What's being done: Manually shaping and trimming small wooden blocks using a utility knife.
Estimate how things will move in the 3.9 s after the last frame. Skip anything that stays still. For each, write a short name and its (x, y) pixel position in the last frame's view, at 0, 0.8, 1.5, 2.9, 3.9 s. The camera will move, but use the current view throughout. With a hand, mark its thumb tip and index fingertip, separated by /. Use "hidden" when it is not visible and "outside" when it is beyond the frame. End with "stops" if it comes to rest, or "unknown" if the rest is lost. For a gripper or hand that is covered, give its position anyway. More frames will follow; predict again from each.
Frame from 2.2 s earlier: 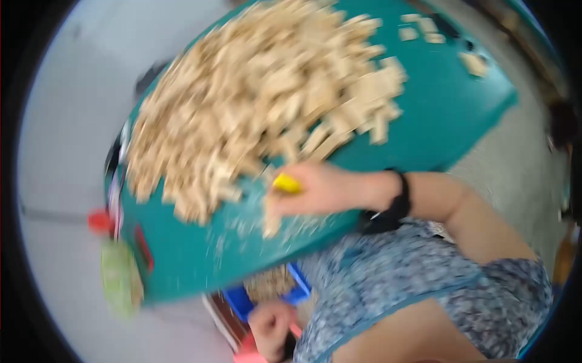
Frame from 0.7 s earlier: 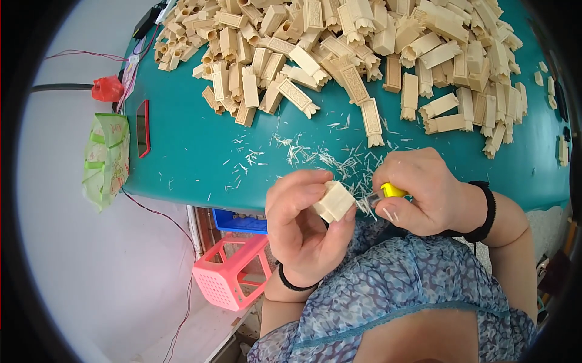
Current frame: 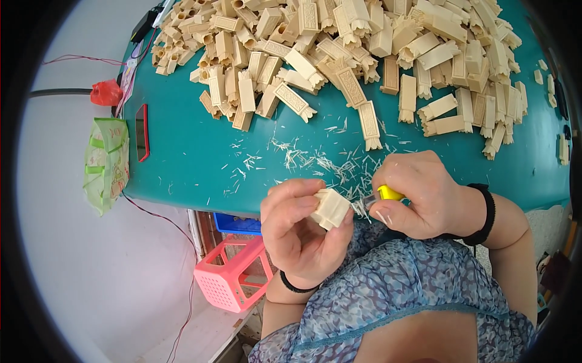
yellow utility knife: (388, 192) (387, 191) (389, 195) (387, 171) (387, 198)
right hand: (370, 213)/(385, 194) (368, 213)/(395, 193) (371, 216)/(392, 198) (372, 186)/(387, 182) (369, 221)/(386, 201)

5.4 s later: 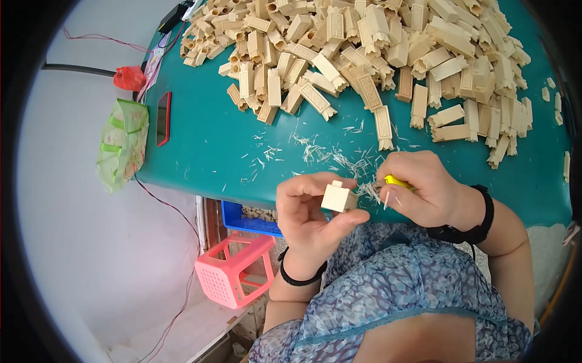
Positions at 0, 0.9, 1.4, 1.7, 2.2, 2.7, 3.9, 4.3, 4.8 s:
yellow utility knife: (395, 181) (408, 167) (402, 177) (400, 178) (409, 162) (415, 168) (419, 170) (419, 167) (420, 148)
cream carved block: (338, 198) (353, 186) (350, 187) (342, 185) (352, 193) (357, 183) (370, 192) (369, 195) (350, 200)
left hand: (370, 219)/(317, 185) (367, 205)/(345, 169) (349, 190)/(351, 171) (340, 191)/(354, 176) (358, 201)/(347, 178) (347, 191)/(331, 165) (360, 198)/(355, 148) (359, 189)/(360, 145) (329, 188)/(351, 148)
right hand: (382, 197)/(388, 190) (382, 187)/(377, 170) (389, 194)/(390, 181) (383, 191)/(391, 181) (390, 177)/(386, 163) (383, 186)/(381, 157) (386, 191)/(385, 168) (389, 187)/(387, 163) (393, 168)/(387, 152)

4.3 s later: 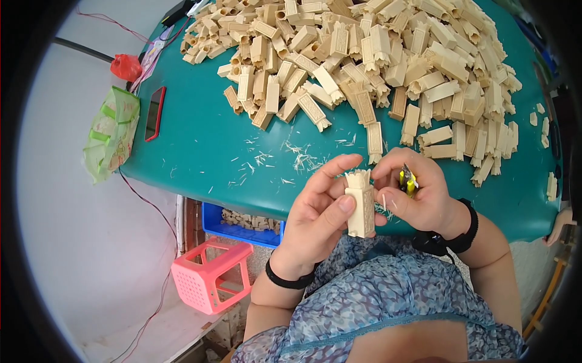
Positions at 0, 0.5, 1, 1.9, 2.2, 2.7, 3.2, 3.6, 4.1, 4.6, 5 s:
yellow utility knife: (408, 181) (410, 164) (402, 163) (341, 150) (338, 141) (365, 153) stops
cream carved block: (360, 204) (342, 208) (339, 200) (296, 171) (294, 174) (296, 169) (300, 177) stops
left hand: (352, 198)/(354, 157) (323, 196)/(346, 159) (326, 196)/(330, 165) (293, 170)/(281, 150) (291, 172)/(280, 153) (296, 175)/(280, 153) (301, 180)/(281, 159) (297, 176)/(277, 157) (300, 176)/(280, 156) stops
right hand: (379, 198)/(379, 175) (385, 181)/(379, 165) (380, 171)/(375, 163) (341, 166)/(348, 146) (345, 150)/(352, 142) unknown

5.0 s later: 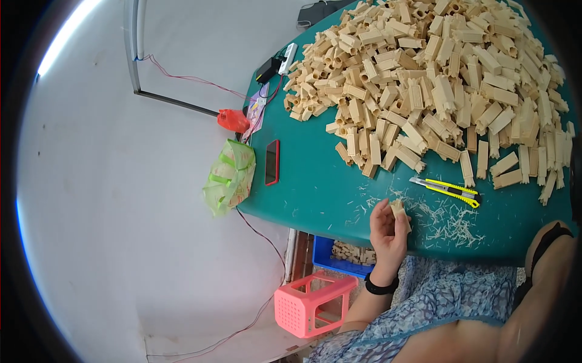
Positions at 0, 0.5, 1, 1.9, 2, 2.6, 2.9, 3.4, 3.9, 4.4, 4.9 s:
yellow utility knife: (448, 190) (448, 190) (448, 190) (448, 190) (448, 190) (434, 180) (435, 178) (472, 202) stops
cream carved block: (400, 214) (400, 215) (401, 213) (404, 207) (404, 206) (404, 206) (402, 212) (394, 223) (433, 226) (426, 221) (438, 238)
left hand: (401, 215)/(386, 200) (403, 215)/(387, 199) (402, 215)/(387, 198) (410, 210)/(391, 194) (410, 210)/(392, 193) (410, 207)/(396, 202) (408, 215)/(394, 214) (392, 224)/(378, 204) (424, 227)/(425, 198) (418, 223)/(415, 194) (420, 232)/(437, 198)
right hand: (510, 318)/(487, 326) (494, 321)/(478, 323) (476, 328)/(469, 325) (470, 259)/(479, 251) (463, 248)/(473, 241) (438, 186)/(433, 169) (439, 185)/(438, 172) (457, 184)/(454, 176) (461, 180)/(447, 178) (463, 172)/(455, 176) (455, 213)/(456, 198)

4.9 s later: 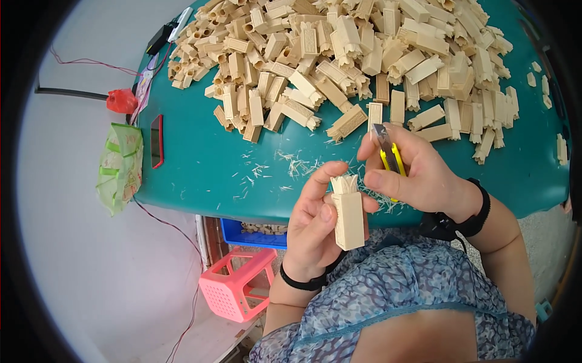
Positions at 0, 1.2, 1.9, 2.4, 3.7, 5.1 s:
yellow utility knife: (391, 159) (393, 155) (399, 129) (400, 136) hidden (378, 147)
cream carved block: (347, 213) (288, 227) hidden hidden hidden hidden
tan carved block: (346, 123) (346, 123) (340, 127) (337, 171) (321, 198) (326, 195)
left hand: (320, 210)/(339, 161) (292, 238)/(269, 200) (332, 138)/(324, 121) (349, 186)/(328, 153) (347, 207)/(308, 190) (335, 203)/(317, 185)
right hand: (368, 179)/(367, 159) (371, 161)/(373, 161) (405, 90)/(372, 94) (389, 138)/(380, 141) unknown

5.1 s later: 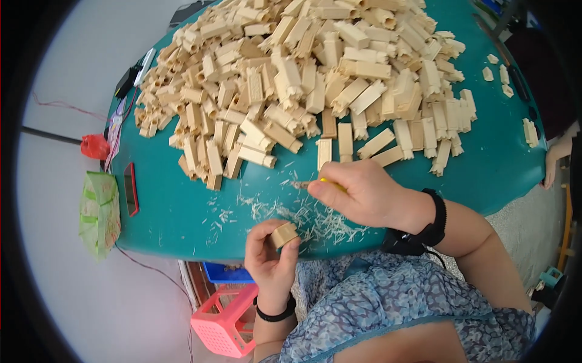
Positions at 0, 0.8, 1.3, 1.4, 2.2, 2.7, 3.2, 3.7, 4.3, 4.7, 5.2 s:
yellow utility knife: (327, 183) (327, 186) (329, 189) (331, 188) (426, 90) (421, 98) (420, 99) (371, 120) (341, 214) (339, 209) (327, 216)
tan carved block: (282, 236) (265, 227) (263, 227) (262, 227) (262, 228) (262, 229) (261, 230) (262, 231) (285, 243) (298, 237) (267, 238)
hollow beige block: hidden hidden hidden hidden (386, 79) (380, 90) (385, 90) (345, 125) (341, 132) stops
left hand: (296, 240)/(276, 226) (277, 225)/(260, 222) (275, 227)/(259, 225) (276, 227)/(260, 225) (275, 230)/(256, 223) (273, 229)/(256, 224) (273, 229)/(254, 223) (274, 226)/(257, 220) (307, 253)/(286, 223) (322, 244)/(288, 214) (303, 239)/(275, 214)
right hand: (315, 190)/(332, 189) (312, 195)/(335, 193) (311, 205)/(335, 193) (312, 204)/(333, 192) (394, 95)/(392, 69) (396, 102)/(383, 82) (407, 101)/(382, 85) (359, 126)/(363, 116) (320, 243)/(315, 223) (319, 234)/(323, 224) (318, 230)/(320, 219)

